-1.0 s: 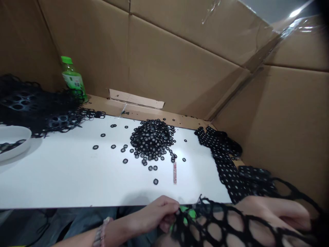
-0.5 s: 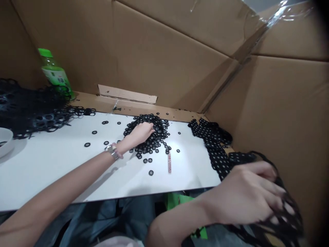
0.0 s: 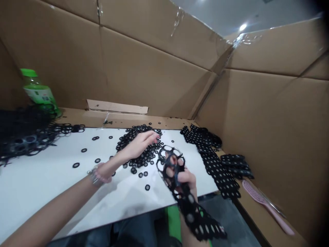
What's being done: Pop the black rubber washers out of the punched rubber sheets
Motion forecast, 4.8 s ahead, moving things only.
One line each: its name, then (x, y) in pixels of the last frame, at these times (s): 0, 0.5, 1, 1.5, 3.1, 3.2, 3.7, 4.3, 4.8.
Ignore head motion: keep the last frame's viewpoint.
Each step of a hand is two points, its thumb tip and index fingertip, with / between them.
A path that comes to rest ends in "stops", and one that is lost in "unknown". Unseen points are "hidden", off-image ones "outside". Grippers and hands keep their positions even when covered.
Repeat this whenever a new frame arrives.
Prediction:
black punched rubber sheet: (186, 199) (137, 198) (136, 204) (121, 225) (133, 235) (131, 233) (133, 218) (134, 238) (144, 225)
left hand: (155, 135)/(159, 140) (141, 157)/(132, 167) (116, 184)/(118, 179) (130, 203)/(135, 196) (142, 216)/(131, 219) (142, 203)/(136, 210) (139, 184)/(140, 189) (140, 215)/(134, 219) (123, 157)/(120, 168)
right hand: (167, 169)/(161, 165) (154, 201)/(144, 175) (146, 189)/(145, 179) (134, 205)/(136, 197) (141, 212)/(145, 200) (143, 204)/(146, 194) (146, 183)/(149, 178) (147, 214)/(148, 205) (154, 198)/(156, 194)

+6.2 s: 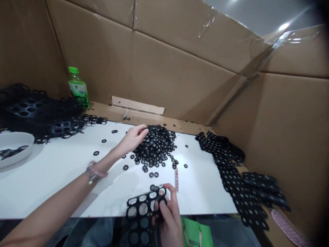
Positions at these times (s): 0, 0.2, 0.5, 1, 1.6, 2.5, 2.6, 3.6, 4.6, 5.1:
black punched rubber sheet: (143, 218) (138, 216) (155, 229) (149, 221) (154, 216) (152, 209) (153, 210) (160, 224) (148, 205) (165, 225)
left hand: (151, 132)/(147, 139) (156, 134)/(153, 135) (163, 144)/(158, 145) (164, 180)/(154, 190) (159, 128)/(156, 129) (164, 169)/(160, 172) (160, 154)/(156, 158) (171, 191)/(160, 193) (172, 156)/(173, 156) (172, 201)/(162, 199)
right hand: (162, 199)/(165, 184) (159, 201)/(163, 182) (165, 193)/(172, 178) (168, 194)/(169, 177) (163, 196)/(174, 174) (170, 197)/(172, 175) (169, 199)/(173, 175) (174, 194)/(174, 175) (168, 194)/(175, 174) (178, 196)/(178, 177)

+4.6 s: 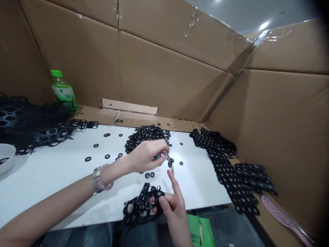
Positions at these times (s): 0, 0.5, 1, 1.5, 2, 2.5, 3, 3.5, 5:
black punched rubber sheet: (143, 207) (160, 224) (156, 205) (160, 207) (154, 210) (155, 208) (168, 208) (173, 212) (170, 224)
left hand: (165, 156)/(165, 156) (167, 200)/(157, 199) (148, 131)/(144, 138) (163, 156)/(155, 154) (158, 155)/(149, 164) (153, 136)/(149, 137) (166, 157)/(158, 156) (163, 153)/(156, 163) (177, 212)/(170, 208)
right hand: (162, 193)/(170, 172) (173, 194)/(173, 175) (171, 195)/(177, 175) (172, 191)/(175, 177) (171, 197)/(173, 173) (177, 202)/(180, 175) (179, 192)/(186, 183) (193, 203)/(191, 181) (178, 198)/(185, 185)

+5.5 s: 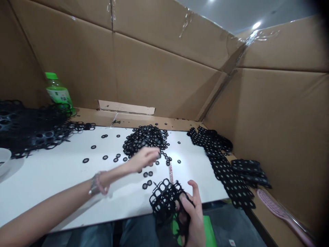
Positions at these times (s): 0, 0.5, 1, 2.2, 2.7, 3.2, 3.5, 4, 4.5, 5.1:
black punched rubber sheet: (169, 204) (162, 199) (159, 202) (175, 197) (173, 197) (176, 195) (176, 196) (173, 194) (171, 196) (175, 198)
left hand: (159, 152)/(153, 161) (164, 154)/(156, 155) (165, 199)/(161, 193) (172, 176)/(167, 179) (174, 182)/(170, 186) (174, 185)/(169, 191) (173, 193)/(169, 199) (173, 183)/(167, 187) (173, 179)/(165, 189) (172, 183)/(165, 192)
right hand: (183, 192)/(188, 181) (177, 190)/(178, 175) (166, 194)/(177, 171) (193, 208)/(181, 191) (173, 187)/(174, 187) (176, 193)/(180, 185) (178, 190)/(180, 187) (175, 188)/(177, 184) (171, 191)/(175, 183) (172, 195)/(177, 194)

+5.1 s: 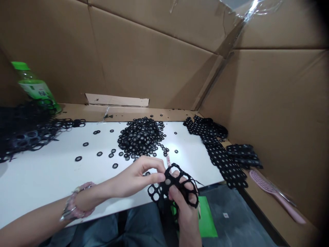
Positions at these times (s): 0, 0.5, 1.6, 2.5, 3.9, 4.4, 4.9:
black punched rubber sheet: (172, 188) (167, 194) (159, 198) (205, 189) hidden hidden hidden
left hand: (168, 174)/(161, 184) (165, 173)/(154, 186) (164, 175)/(157, 181) (147, 129)/(142, 130) unknown
right hand: (170, 186)/(175, 184) (172, 185)/(168, 190) (167, 182)/(164, 187) (235, 155)/(233, 158) (182, 92)/(178, 90) (243, 135)/(244, 134) (246, 145)/(250, 145)

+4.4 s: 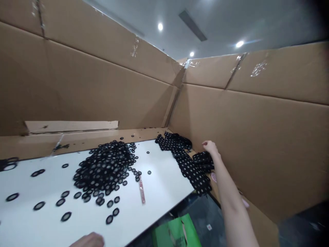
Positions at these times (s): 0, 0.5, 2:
black rubber sheet full of washers: (204, 159) (203, 160) (211, 124)
right hand: (201, 145)/(201, 144) (205, 153)/(207, 152) (222, 95)/(231, 94)

